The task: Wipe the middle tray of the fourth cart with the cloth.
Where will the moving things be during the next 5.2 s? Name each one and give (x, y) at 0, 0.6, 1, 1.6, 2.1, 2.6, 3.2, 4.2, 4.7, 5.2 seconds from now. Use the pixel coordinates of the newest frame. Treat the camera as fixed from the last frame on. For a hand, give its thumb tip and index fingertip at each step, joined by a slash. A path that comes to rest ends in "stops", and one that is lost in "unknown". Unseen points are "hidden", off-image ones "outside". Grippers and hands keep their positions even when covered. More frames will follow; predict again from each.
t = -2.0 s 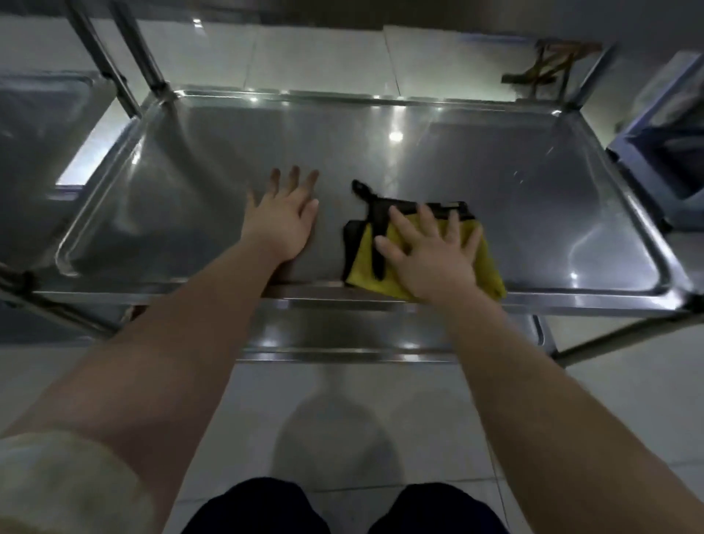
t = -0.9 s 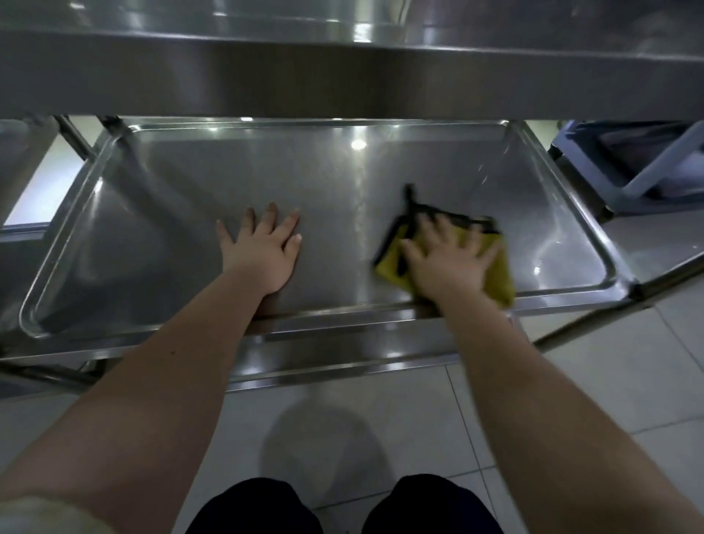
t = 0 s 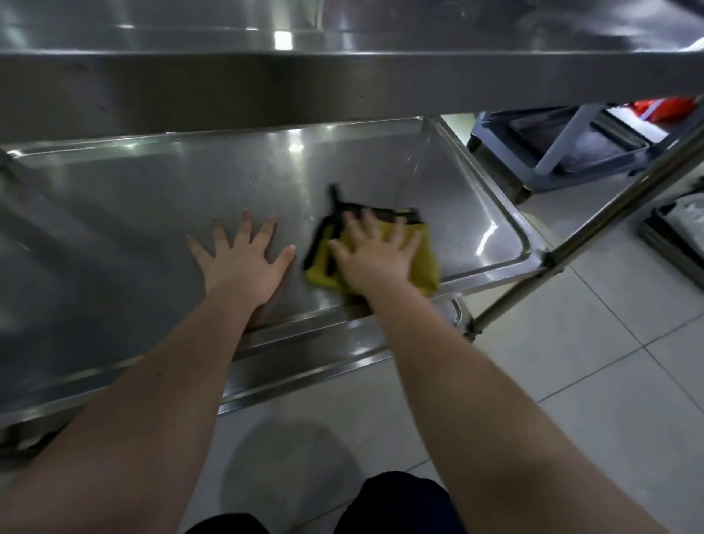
yellow cloth with black trim: (372, 250) (488, 239) (353, 262) (189, 302) (201, 300) (8, 312) outside outside (200, 338) (222, 330)
left hand: (290, 243)/(271, 214) (310, 259)/(318, 229) (256, 234)/(264, 205) (110, 269)/(112, 227) (177, 272)/(183, 238) (67, 275)/(47, 254) (52, 308)/(27, 279) (77, 333)/(51, 295) (221, 368)/(201, 310) (172, 358)/(174, 319)
right hand: (335, 238)/(351, 210) (455, 227)/(471, 207) (313, 260)/(320, 226) (120, 315)/(140, 270) (232, 274)/(236, 238) (228, 287)/(233, 247) (233, 284)/(233, 249) (228, 290)/(235, 251) (226, 323)/(228, 297) (269, 321)/(242, 298)

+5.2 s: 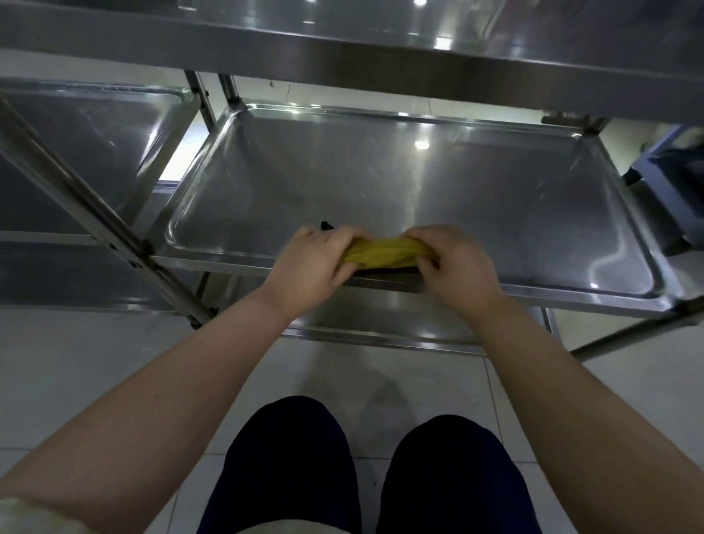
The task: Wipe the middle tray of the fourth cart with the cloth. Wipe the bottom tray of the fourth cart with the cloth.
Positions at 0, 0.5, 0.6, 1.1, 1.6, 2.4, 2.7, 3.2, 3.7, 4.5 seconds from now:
yellow cloth with black trim: (387, 253) (467, 373) (466, 388) (502, 308) (483, 323) (453, 301) (526, 304) (511, 311) (470, 324) (385, 291)
left hand: (351, 260)/(359, 236) (442, 362)/(456, 350) (447, 373)/(459, 365) (475, 323)/(483, 309) (436, 314)/(437, 294) (417, 303)/(422, 274) (433, 301)/(432, 281) (431, 300)/(429, 281) (424, 301)/(425, 283) (351, 295)/(349, 271)
right hand: (421, 257)/(407, 235) (498, 383)/(484, 360) (497, 395)/(485, 379) (515, 336)/(510, 318) (469, 315)/(480, 298) (431, 302)/(435, 282) (510, 299)/(520, 285) (492, 307)/(498, 289) (450, 323)/(456, 303) (363, 294)/(366, 275)

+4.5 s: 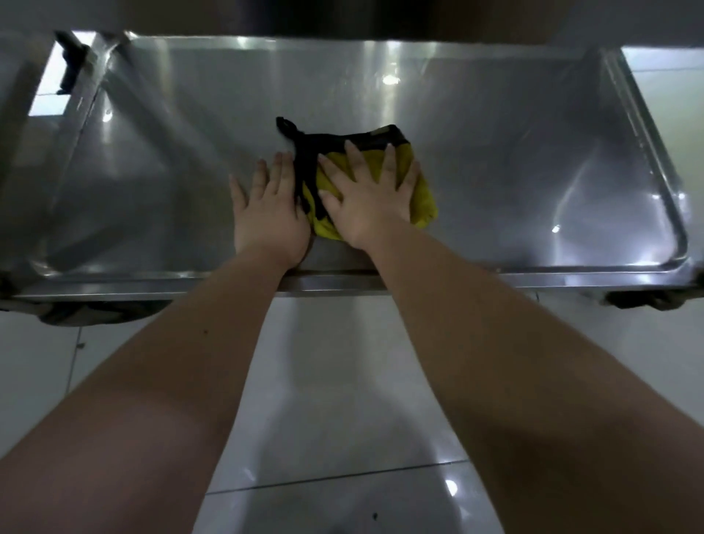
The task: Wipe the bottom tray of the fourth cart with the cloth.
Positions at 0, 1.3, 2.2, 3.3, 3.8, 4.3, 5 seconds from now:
yellow cloth with black trim: (361, 184) (372, 229) (176, 206) (123, 179) (198, 203) (174, 240) (203, 219)
left hand: (294, 200)/(283, 151) (297, 183)/(290, 142) (227, 201)/(215, 168) (174, 172)/(171, 143) (248, 212)/(240, 170) (230, 238)/(208, 192) (255, 230)/(243, 182)
right hand: (318, 194)/(320, 158) (328, 239)/(334, 196) (336, 218)/(349, 178) (331, 218)/(346, 179) (335, 220)/(349, 181) (341, 221)/(352, 184) (431, 232)/(433, 192)

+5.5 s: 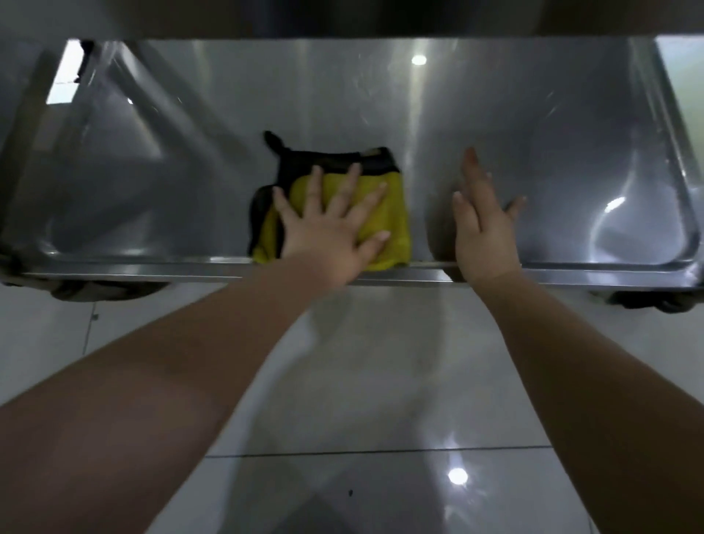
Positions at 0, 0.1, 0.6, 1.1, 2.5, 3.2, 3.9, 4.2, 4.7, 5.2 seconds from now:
yellow cloth with black trim: (331, 210) (392, 212) (415, 210) (427, 124) (506, 221) (611, 147) (627, 212) (591, 220) (477, 216) (320, 210)
left hand: (386, 229)/(378, 179) (448, 234)/(444, 186) (339, 193)/(333, 157) (350, 194)/(341, 154) (416, 187)/(416, 153) (431, 189)/(415, 150) (419, 185)/(415, 151) (414, 186)/(416, 152) (254, 207)/(257, 170) (252, 206)/(254, 167)
right hand: (460, 193)/(468, 156) (479, 188)/(484, 157) (420, 186)/(437, 148) (373, 130)/(388, 94) (450, 226)/(465, 183) (558, 144)/(577, 109) (565, 220)/(583, 174) (531, 218)/(555, 176) (422, 230)/(436, 182) (272, 234)/(270, 190)

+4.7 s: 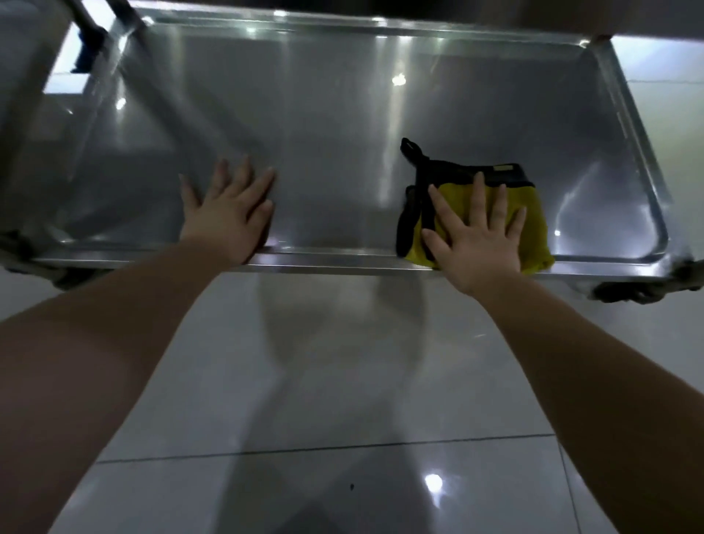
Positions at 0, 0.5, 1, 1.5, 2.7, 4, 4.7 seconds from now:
yellow cloth with black trim: (475, 216) (330, 205) (466, 188) (304, 192) (195, 198) (310, 209) (405, 219)
left hand: (265, 200)/(268, 166) (262, 199)/(265, 163) (271, 202)/(273, 166) (323, 177)/(314, 142) (242, 201)/(238, 163) (362, 226)/(363, 186) (385, 270)/(401, 228)
right hand: (426, 228)/(438, 184) (283, 227)/(282, 185) (419, 178)/(437, 147) (385, 169)/(382, 138) (380, 186)/(384, 157) (453, 206)/(445, 193) (431, 278)/(430, 246)

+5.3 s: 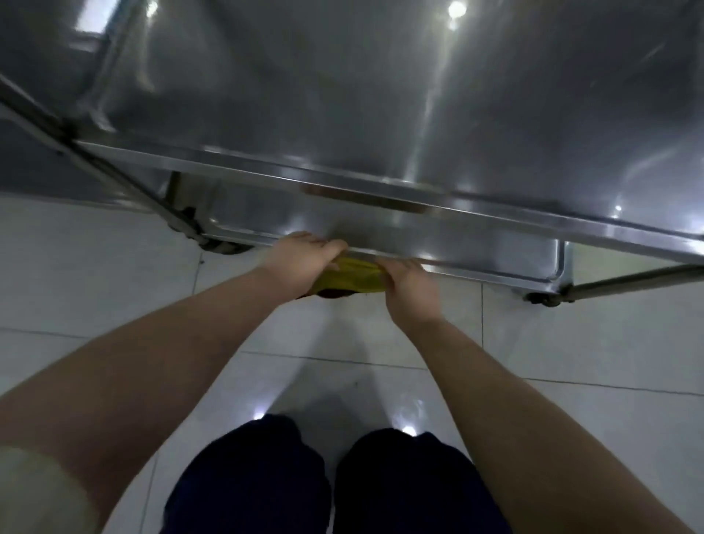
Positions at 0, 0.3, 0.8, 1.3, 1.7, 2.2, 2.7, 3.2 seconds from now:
yellow cloth with black trim: (350, 276) (242, 269) hidden hidden hidden hidden hidden hidden
left hand: (335, 261)/(343, 243) (161, 250)/(175, 239) unknown
right hand: (389, 277)/(376, 257) (310, 254)/(289, 232) unknown

